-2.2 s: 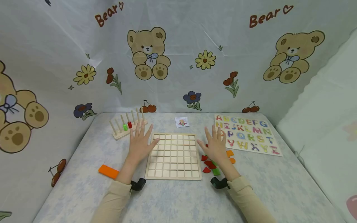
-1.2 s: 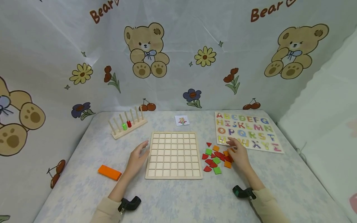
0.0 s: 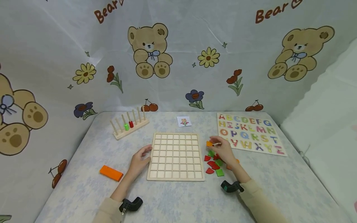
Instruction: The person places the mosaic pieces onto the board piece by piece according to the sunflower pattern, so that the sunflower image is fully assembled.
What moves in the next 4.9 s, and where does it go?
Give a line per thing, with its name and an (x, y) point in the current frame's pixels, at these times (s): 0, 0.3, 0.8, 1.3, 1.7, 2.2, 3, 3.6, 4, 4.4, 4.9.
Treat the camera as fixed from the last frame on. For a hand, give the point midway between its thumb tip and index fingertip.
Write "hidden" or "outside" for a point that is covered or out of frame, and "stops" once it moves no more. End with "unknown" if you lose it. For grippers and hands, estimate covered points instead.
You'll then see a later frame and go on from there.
orange square tile: (209, 144) (185, 142) (177, 141) stops
red triangle tile: (211, 146) (211, 146) (211, 146) (211, 146) (211, 146) (211, 146) (198, 140) (183, 142) stops
right hand: (211, 143) (187, 140) (178, 140) (179, 139) (197, 138) (215, 141) (199, 138) (184, 139) (184, 139) (193, 138) (220, 147)

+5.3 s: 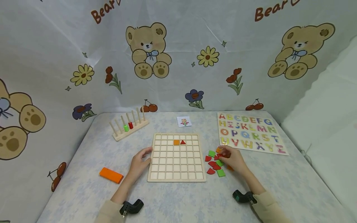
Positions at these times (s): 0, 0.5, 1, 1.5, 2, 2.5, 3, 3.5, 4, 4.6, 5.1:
red triangle tile: (216, 158) (216, 157) (202, 146) (173, 141) (170, 141) stops
orange square tile: (219, 151) (219, 151) (219, 151) (219, 151) (219, 151) (219, 151) (219, 150) (219, 150) (217, 146) (172, 146) (170, 148)
right hand: (221, 153) (216, 155) (202, 145) (172, 140) (170, 140) (180, 139) (215, 145) (221, 148) (216, 145) (172, 145) (170, 146)

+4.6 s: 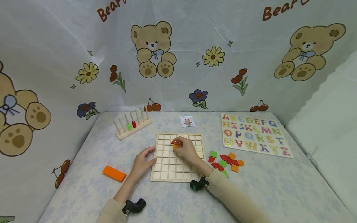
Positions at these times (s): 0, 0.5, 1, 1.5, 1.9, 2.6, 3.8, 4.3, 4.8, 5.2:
orange circle tile: (240, 163) (240, 163) (240, 163) (241, 163) (241, 163) (198, 146) (180, 148) stops
right hand: (176, 145) (173, 146) (189, 146) (236, 155) (244, 160) (199, 146) (200, 148) (234, 163) (235, 165) (231, 165)

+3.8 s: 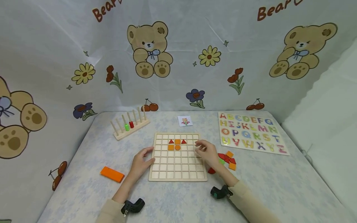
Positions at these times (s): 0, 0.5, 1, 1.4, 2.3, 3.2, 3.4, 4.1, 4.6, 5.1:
orange square tile: (232, 166) (232, 166) (231, 165) (228, 165) (184, 147) stops
right hand: (198, 147) (231, 162) (232, 163) (229, 163) (186, 146) (201, 145) (217, 148) (226, 159) (224, 160) (223, 160)

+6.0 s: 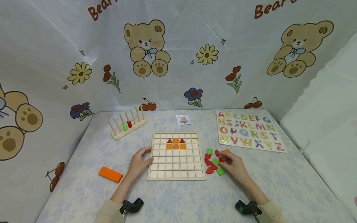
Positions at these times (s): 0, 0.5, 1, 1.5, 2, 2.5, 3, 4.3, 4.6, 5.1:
red triangle tile: (221, 160) (202, 154) (183, 152) stops
red triangle tile: (224, 154) (224, 154) (224, 154) (224, 154) (224, 154) (218, 150) (173, 152) (169, 152) stops
orange square tile: (228, 151) (228, 151) (228, 151) (228, 151) (228, 151) (228, 151) (228, 151) (228, 151) (228, 152) (217, 148)
right hand: (221, 159) (202, 152) (182, 150) (188, 150) (223, 150) (218, 147) (174, 150) (222, 148) (232, 151) (219, 147)

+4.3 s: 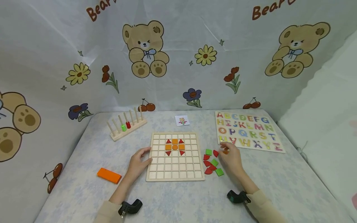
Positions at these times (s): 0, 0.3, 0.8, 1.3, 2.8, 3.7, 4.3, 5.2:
orange square tile: (226, 152) (226, 152) (215, 149) (177, 153) stops
green square tile: (209, 152) (209, 152) (209, 152) (209, 152) (209, 152) (175, 159) stops
right hand: (221, 148) (230, 151) (218, 147) (180, 151) (212, 150) (178, 158) (178, 158) (218, 161)

